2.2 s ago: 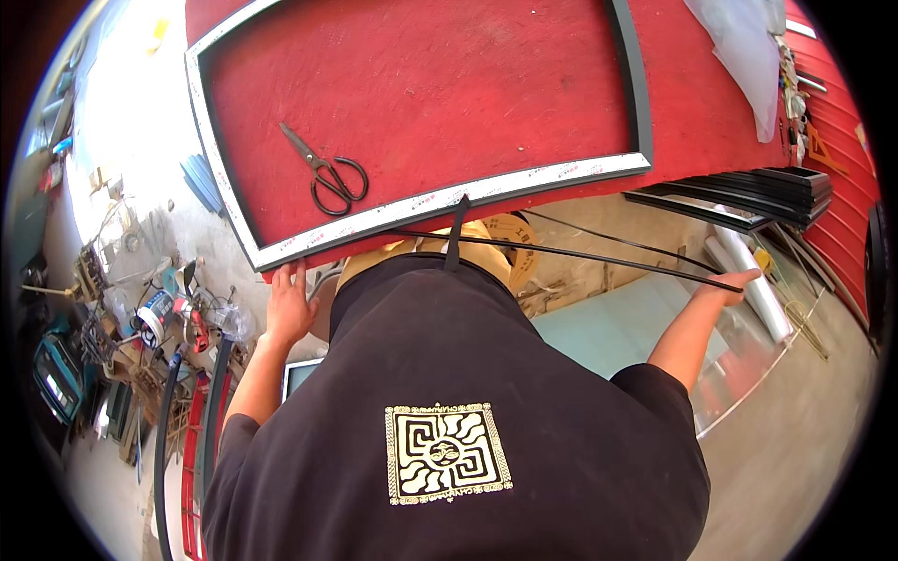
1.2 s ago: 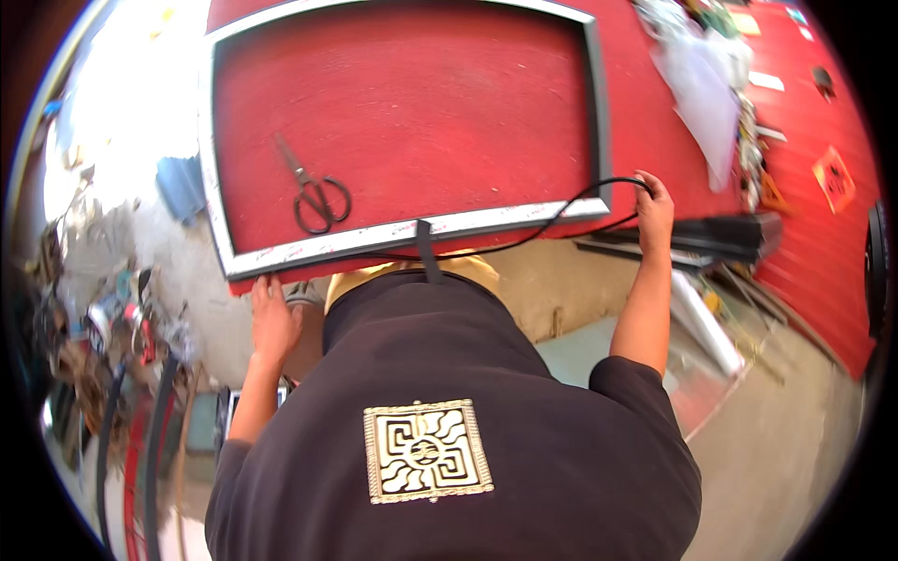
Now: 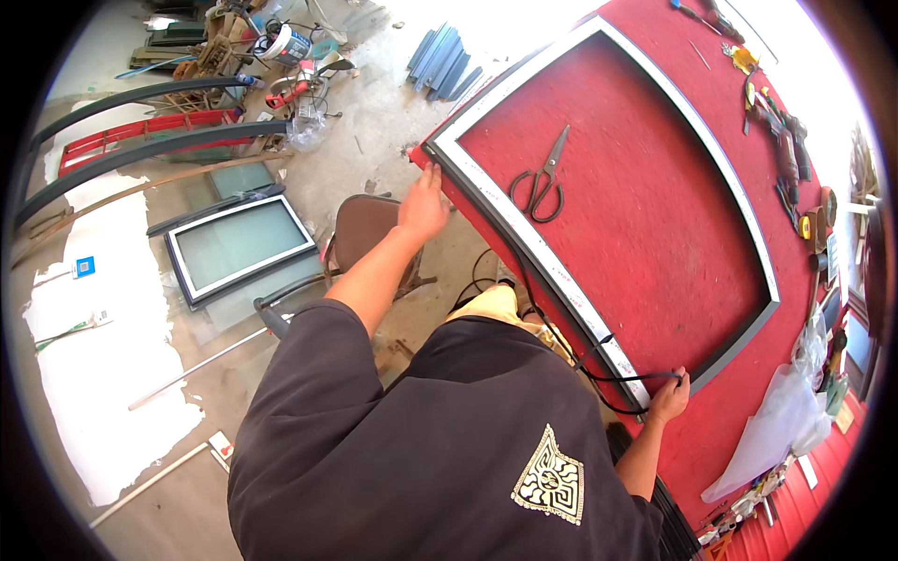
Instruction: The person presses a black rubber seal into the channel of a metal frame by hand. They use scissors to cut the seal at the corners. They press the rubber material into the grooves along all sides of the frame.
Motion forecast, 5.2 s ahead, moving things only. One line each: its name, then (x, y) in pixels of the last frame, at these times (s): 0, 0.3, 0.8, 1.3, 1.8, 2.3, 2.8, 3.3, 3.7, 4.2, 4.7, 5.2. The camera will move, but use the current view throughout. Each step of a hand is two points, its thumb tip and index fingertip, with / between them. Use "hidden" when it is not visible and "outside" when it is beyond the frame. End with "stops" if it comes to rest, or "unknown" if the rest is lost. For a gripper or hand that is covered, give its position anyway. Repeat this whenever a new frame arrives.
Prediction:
black rubber seal strip: (564, 348) (567, 350) (569, 352) (578, 348) (592, 349) (573, 325) (557, 332) (590, 385) (604, 406) (605, 370) (609, 359) (600, 350)
left hand: (445, 199)/(435, 162) (437, 183)/(427, 148) (426, 173)/(422, 147) (432, 145)/(431, 147) (439, 144)/(432, 144) (470, 263)/(464, 248) (525, 302)/(525, 291) (588, 331)/(591, 327) (545, 312)/(547, 308) (505, 282)/(504, 281) (548, 281)/(545, 275) (546, 267)/(543, 270)
right hand: (682, 366)/(678, 366) (686, 367)/(679, 368) (685, 366)/(677, 368) (661, 349)/(657, 357) (659, 348)/(665, 350) (649, 352)/(648, 357) (645, 346)/(642, 345) (599, 438)/(600, 415) (642, 493)/(637, 474) (695, 436)/(684, 440) (668, 417)/(666, 417) (659, 375)/(660, 371)

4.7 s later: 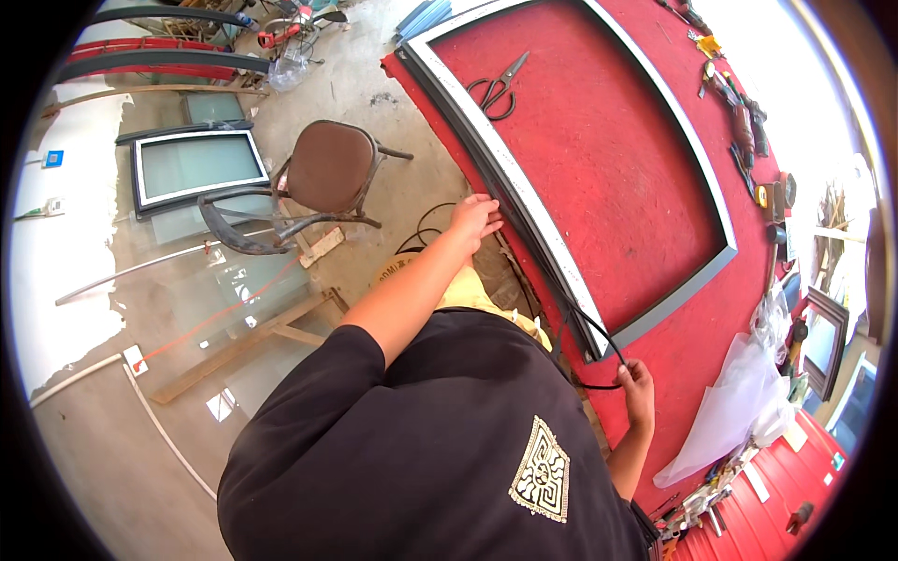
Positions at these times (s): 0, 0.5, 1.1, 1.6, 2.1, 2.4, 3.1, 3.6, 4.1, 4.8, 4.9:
black rubber seal strip: (554, 285) (544, 273) (533, 264) (529, 261) (524, 258) (524, 258) (521, 259) stops
left hand: (494, 196)/(492, 193) (494, 182)/(490, 188) (492, 181)/(486, 187) (482, 170)/(477, 179) (475, 161)/(472, 171) (474, 158)/(470, 167) (461, 142)/(458, 151) (465, 148)/(458, 153) (453, 133)/(449, 138) (459, 140)/(449, 141) (461, 145)/(452, 144)
right hand: (620, 362)/(618, 365) (610, 308)/(610, 308) (591, 283)/(598, 285) (589, 281)/(593, 293) stops

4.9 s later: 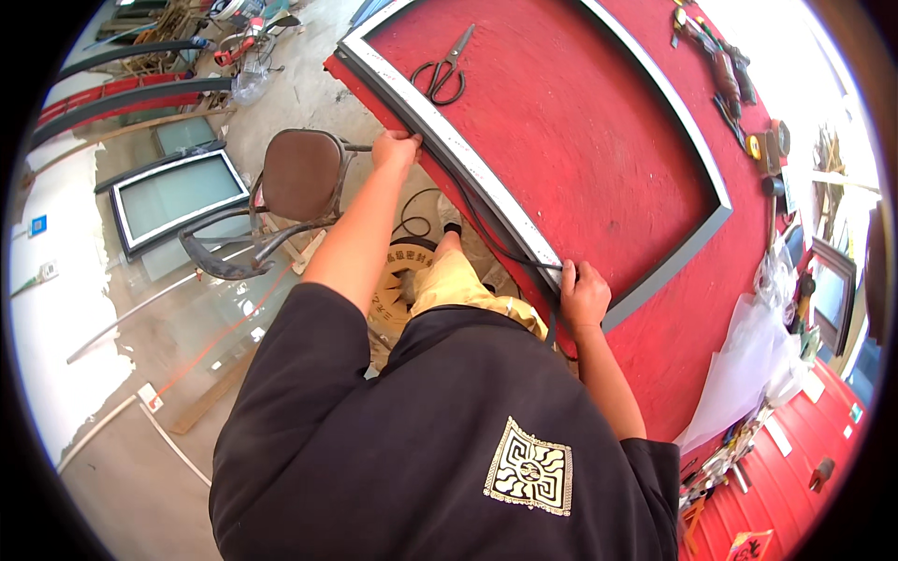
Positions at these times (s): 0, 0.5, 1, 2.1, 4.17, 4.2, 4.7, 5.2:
black rubber seal strip: (492, 243) (495, 243) (496, 246) (503, 248) (514, 248) (515, 247) (516, 259) (520, 262)
left hand: (419, 133)/(411, 133) (445, 164)/(439, 164) (452, 174)/(442, 173) (469, 201)/(453, 194) (486, 220)/(477, 220) (487, 222)/(478, 223) (495, 230)/(486, 237) (492, 234)/(482, 240)

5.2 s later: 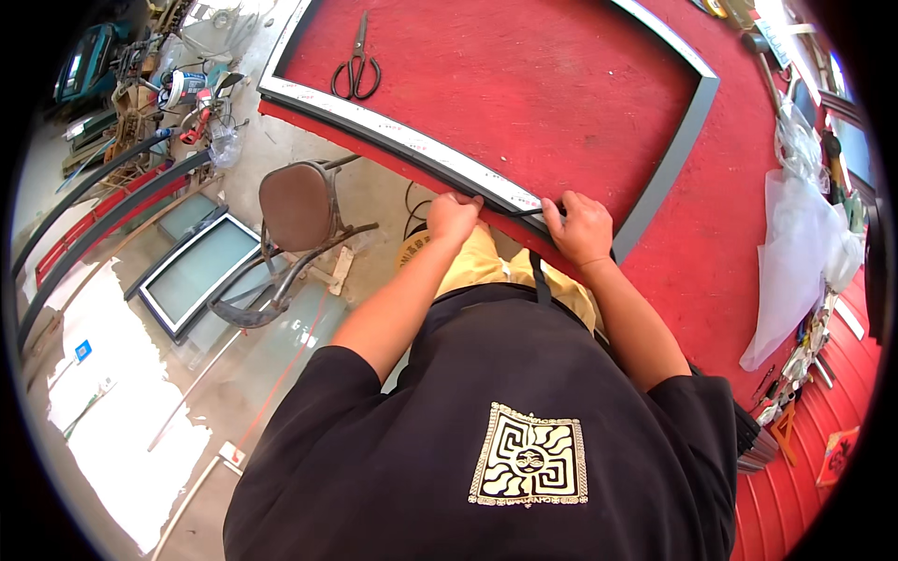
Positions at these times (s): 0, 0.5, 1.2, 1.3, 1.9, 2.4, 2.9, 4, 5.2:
black rubber seal strip: (512, 213) (516, 211) (539, 227) (540, 227) (534, 222) (539, 225) (541, 227) (555, 235) (569, 252)
left hand: (478, 195)/(472, 205) (472, 179)/(465, 188) (480, 186)/(473, 192) (477, 186)/(469, 193) (471, 182)/(470, 189) (486, 189)/(480, 201) (496, 196)/(478, 201) (516, 211)/(487, 206) (547, 235)/(500, 211)
right hand: (545, 199)/(565, 208) (551, 251)/(557, 232) (605, 279)/(604, 280) stops

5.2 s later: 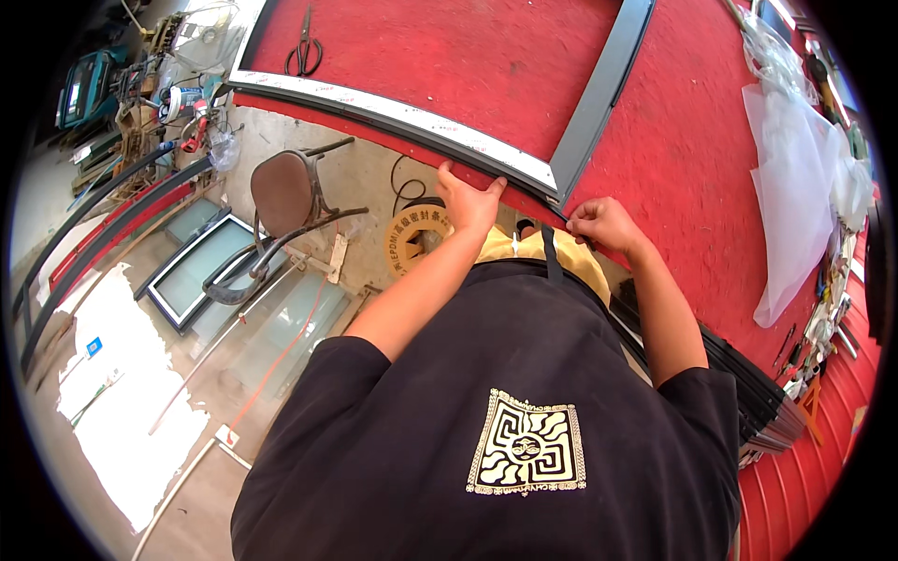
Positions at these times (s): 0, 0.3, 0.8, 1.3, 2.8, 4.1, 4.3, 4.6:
black rubber seal strip: (526, 192) (527, 193) (529, 194) (535, 195) (537, 193) (507, 176) (517, 180) (520, 194)
left hand: (500, 176)/(448, 159) (503, 179)/(445, 158) (508, 182)/(444, 160) (525, 186)/(448, 159) (541, 197)/(456, 165) (388, 134)/(365, 122) (323, 82)/(309, 75) (318, 43)/(305, 37)
right hand: (571, 222)/(573, 226) (570, 221)/(573, 225) (570, 222)/(573, 226) (567, 218)/(572, 221) (550, 203)/(565, 214) (556, 205)/(576, 216) (558, 208)/(577, 218) (564, 215)/(581, 226)

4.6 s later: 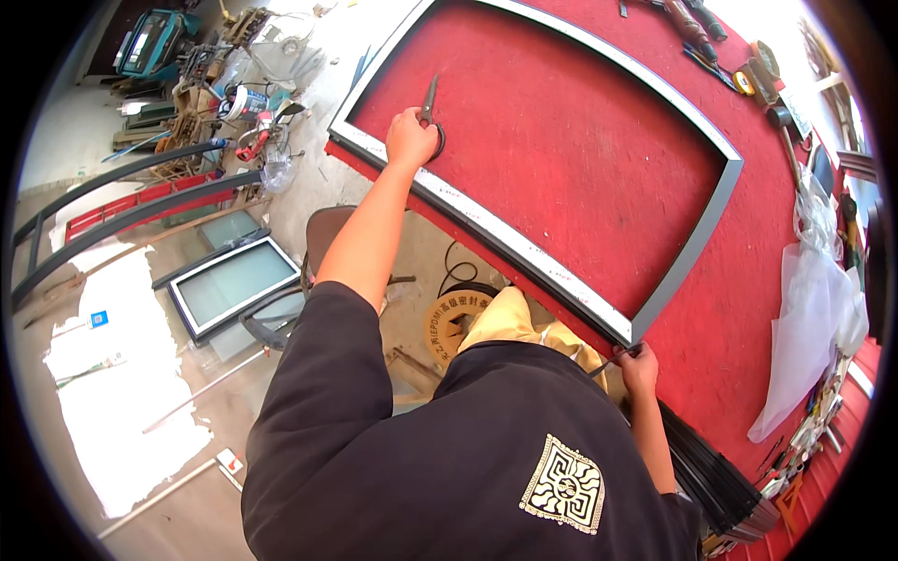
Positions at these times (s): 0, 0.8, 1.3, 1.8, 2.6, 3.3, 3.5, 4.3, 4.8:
black rubber seal strip: (582, 316) (572, 321) (576, 309) (607, 329) (611, 335) (611, 335) (611, 335) (617, 347) (616, 338)
large black scissors: (427, 118) (426, 103) (502, 170) (586, 354) (667, 386) (678, 303) (673, 296) (707, 316) (681, 288)
left hand: (433, 123)/(418, 109) (432, 88)/(420, 88) (502, 160)/(505, 143) (576, 338)/(584, 317) (610, 354)/(611, 346) (555, 292)/(538, 279) (566, 294)/(552, 282) (621, 352)/(616, 349) (626, 343)/(620, 346)
right hand: (617, 345)/(629, 354) (613, 348)/(626, 355) (612, 346)/(621, 349) (648, 356)/(643, 351) (647, 398)/(650, 387) (668, 314)/(677, 305) (662, 306)/(671, 297) (691, 310)/(692, 317) (675, 292)/(684, 277)

